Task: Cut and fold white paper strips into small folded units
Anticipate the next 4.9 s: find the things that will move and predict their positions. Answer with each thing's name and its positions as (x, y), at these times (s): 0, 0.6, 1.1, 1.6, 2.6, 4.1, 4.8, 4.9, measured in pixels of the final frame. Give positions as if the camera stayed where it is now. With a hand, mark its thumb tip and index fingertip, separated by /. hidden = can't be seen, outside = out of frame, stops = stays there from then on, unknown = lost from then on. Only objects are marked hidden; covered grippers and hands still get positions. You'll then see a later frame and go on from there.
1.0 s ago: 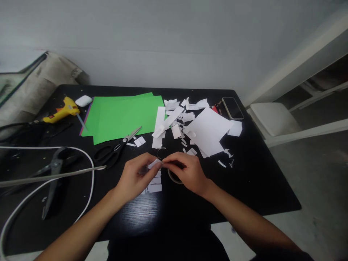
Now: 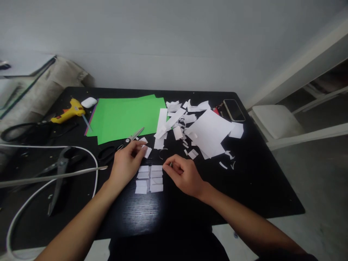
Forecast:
large white paper sheet: (209, 131) (209, 131) (209, 131) (209, 131) (210, 132) (148, 134) (142, 133) (147, 135)
grid of joined folded white paper units: (150, 179) (150, 179) (150, 179) (150, 179) (150, 179) (149, 183) (160, 164) (162, 168)
left hand: (146, 147)/(146, 144) (143, 147)/(139, 152) (148, 152)/(133, 165) (147, 151)/(133, 164) (147, 150)/(134, 162) (139, 139)/(141, 136) (137, 138)/(139, 137) (139, 140)/(141, 138)
right hand: (164, 166)/(166, 168) (175, 154)/(174, 155) (177, 147)/(175, 137) (180, 146)/(176, 138) (218, 134)/(216, 128) (152, 197)/(147, 182) (178, 162)/(164, 160) (178, 155)/(169, 154)

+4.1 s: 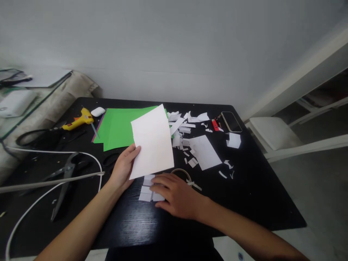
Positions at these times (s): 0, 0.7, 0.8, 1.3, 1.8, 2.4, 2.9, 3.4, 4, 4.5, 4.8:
large white paper sheet: (152, 142) (147, 141) (151, 143) (172, 156) (172, 156) (167, 164) (165, 179) (162, 200) (163, 201) (160, 176) (158, 181)
grid of joined folded white paper units: (151, 189) (163, 171) (164, 175) hidden hidden hidden hidden hidden hidden hidden hidden
left hand: (144, 147)/(146, 144) (142, 145)/(144, 145) (144, 147)/(145, 146) (157, 161)/(160, 159) (151, 158)/(159, 161) (148, 153)/(155, 159) (155, 179)/(167, 161) (153, 171)/(168, 163) (135, 190)/(166, 154) (138, 170)/(163, 171) (166, 185)/(165, 158)
right hand: (154, 205)/(149, 189) (180, 170)/(166, 167) (180, 163)/(171, 161) (183, 157)/(181, 152) (182, 158)/(180, 154) (180, 153)/(175, 158) (165, 175)/(167, 179) unknown

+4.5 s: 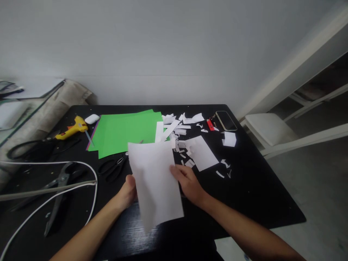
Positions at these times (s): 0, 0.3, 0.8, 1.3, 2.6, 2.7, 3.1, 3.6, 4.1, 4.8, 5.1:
large white paper sheet: (156, 181) (154, 186) (154, 192) (148, 202) (142, 215) (141, 215) (138, 217) (142, 207) (155, 167) (169, 153) (179, 135)
black-handled scissors: (116, 164) (116, 164) (116, 164) (116, 164) (116, 164) (116, 164) (116, 164) (116, 164) (116, 164) (123, 158) (122, 161)
left hand: (132, 177)/(159, 175) (162, 189)/(161, 162) (167, 200)/(162, 159) (161, 173)/(162, 172) (162, 183)/(161, 178) (162, 184)/(161, 177) (151, 162)/(159, 170) (139, 154)/(151, 162) (140, 160)/(138, 165) (119, 166)/(114, 168) (115, 165)/(113, 166)
right hand: (169, 165)/(174, 182) (159, 187)/(171, 199) (169, 166)/(171, 170) (163, 174)/(166, 171) (163, 182)/(164, 173) (163, 182)/(164, 173) (162, 184)/(161, 163) (167, 170)/(168, 165) (176, 156)/(170, 155) (192, 144)/(188, 140) (198, 140)/(195, 136)

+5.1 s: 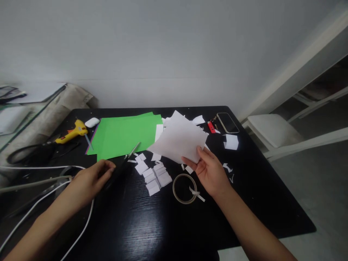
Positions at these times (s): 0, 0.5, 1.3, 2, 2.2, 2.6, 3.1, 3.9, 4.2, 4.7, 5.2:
black-handled scissors: (121, 166) (127, 174) (133, 166) (143, 163) stops
left hand: (113, 170)/(112, 170) (117, 184)/(115, 185) (139, 176)/(133, 173) (144, 174)/(140, 168) (144, 174)/(140, 169) (143, 174)/(140, 170) (143, 175)/(139, 171) stops
right hand: (197, 145)/(195, 140) (195, 145)/(194, 140) (196, 145)/(193, 140) (192, 147)/(189, 143) stops

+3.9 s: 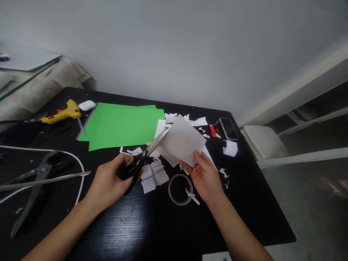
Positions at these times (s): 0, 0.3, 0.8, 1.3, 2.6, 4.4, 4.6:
large white paper sheet: (181, 141) (181, 142) (180, 142) (180, 143) (179, 142) (157, 172) (154, 177)
black-handled scissors: (142, 157) (142, 158) (142, 158) (142, 158) (142, 159) (118, 161) (118, 161)
left hand: (142, 170)/(134, 166) (141, 170)/(134, 167) (141, 170)/(134, 166) (141, 171)/(135, 168) (141, 172)/(134, 172) (147, 156)/(149, 161) (144, 158)/(151, 159)
right hand: (196, 149)/(192, 143) (195, 149)/(192, 144) (195, 149)/(191, 144) (194, 149)/(191, 144) (194, 150)/(190, 145) (180, 157)/(176, 156) (173, 164)/(169, 157)

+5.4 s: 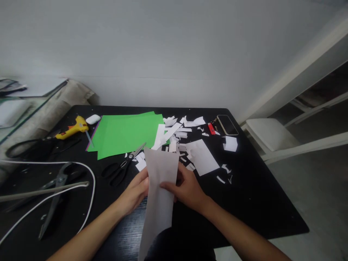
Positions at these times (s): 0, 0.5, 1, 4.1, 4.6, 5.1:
large white paper sheet: (160, 194) (156, 194) (156, 196) (165, 208) (155, 226) (167, 172)
left hand: (150, 178)/(163, 171) (139, 190)/(161, 169) (138, 185)/(162, 176) unknown
right hand: (160, 185)/(165, 169) (161, 182)/(166, 168) (164, 177)/(172, 163) (164, 183)/(182, 145) (168, 204)/(165, 189) (182, 160)/(182, 156)

